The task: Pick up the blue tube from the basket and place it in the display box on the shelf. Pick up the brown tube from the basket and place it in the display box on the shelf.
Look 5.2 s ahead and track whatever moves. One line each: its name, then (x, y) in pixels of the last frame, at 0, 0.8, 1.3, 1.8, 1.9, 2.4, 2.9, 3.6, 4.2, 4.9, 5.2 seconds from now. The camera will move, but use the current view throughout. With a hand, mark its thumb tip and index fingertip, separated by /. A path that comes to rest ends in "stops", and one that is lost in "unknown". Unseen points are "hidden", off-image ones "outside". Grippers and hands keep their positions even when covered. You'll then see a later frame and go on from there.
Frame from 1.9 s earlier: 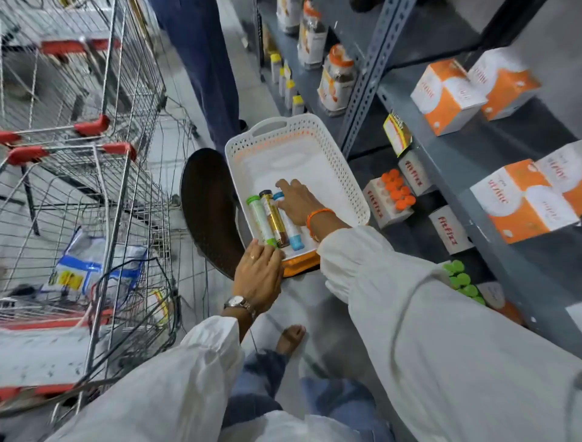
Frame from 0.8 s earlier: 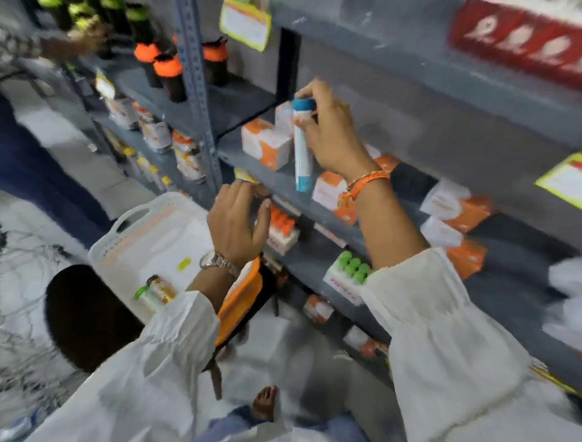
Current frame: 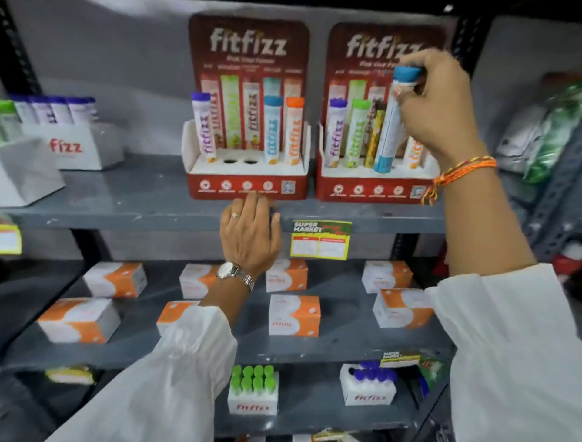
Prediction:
blue-capped tube: (394, 119) (400, 128) (398, 130) (401, 133) (402, 133) (401, 132) (399, 133) (397, 137) (392, 134) stops
left hand: (273, 214)/(265, 212) (272, 214)/(263, 215) (273, 213)/(263, 215) (273, 213)/(263, 214) (274, 213)/(263, 213) (273, 213)/(263, 214) (274, 213)/(263, 215) (274, 214)/(263, 214) (167, 287)/(166, 269) outside outside
right hand: (404, 90)/(401, 68) (404, 109)/(405, 84) (410, 102)/(404, 96) (399, 95)/(413, 79) (407, 95)/(414, 82) (419, 96)/(403, 94) (409, 100)/(406, 87) (409, 113)/(396, 87) (215, 173)/(207, 143) outside outside

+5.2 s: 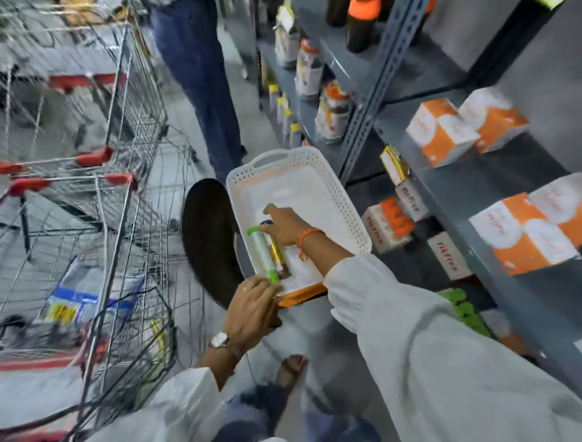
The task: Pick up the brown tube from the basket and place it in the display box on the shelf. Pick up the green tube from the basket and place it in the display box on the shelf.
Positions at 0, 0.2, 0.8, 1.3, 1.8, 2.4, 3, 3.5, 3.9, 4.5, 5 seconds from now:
brown and gold tube: (276, 251) (276, 251) (299, 225) outside hidden hidden hidden hidden hidden hidden hidden
left hand: (283, 298)/(277, 289) (281, 291)/(277, 293) (286, 301)/(283, 291) (403, 235)/(401, 230) outside outside outside outside outside outside (305, 271)/(306, 255)
right hand: (260, 229)/(268, 214) (260, 230)/(268, 221) (297, 206)/(300, 196) outside unknown

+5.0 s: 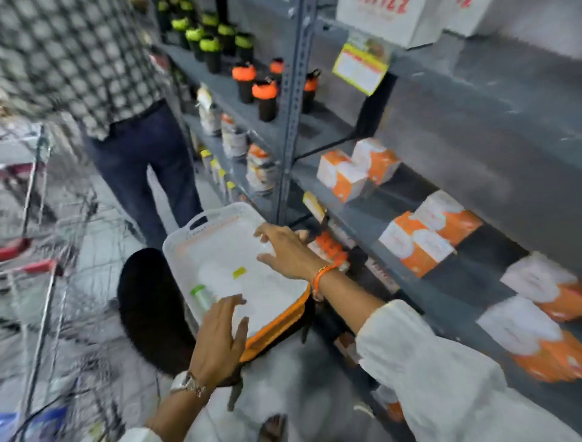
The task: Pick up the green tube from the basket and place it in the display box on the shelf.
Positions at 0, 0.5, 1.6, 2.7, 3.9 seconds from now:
green-capped tube: (206, 303) (206, 303) (321, 186) outside outside
left hand: (246, 318)/(246, 303) (236, 358)/(231, 352) (291, 267)/(291, 267) (547, 132)/(553, 118) (539, 137)/(549, 120)
right hand: (258, 256)/(257, 236) (198, 299)/(202, 280) (315, 174)/(318, 152) outside outside

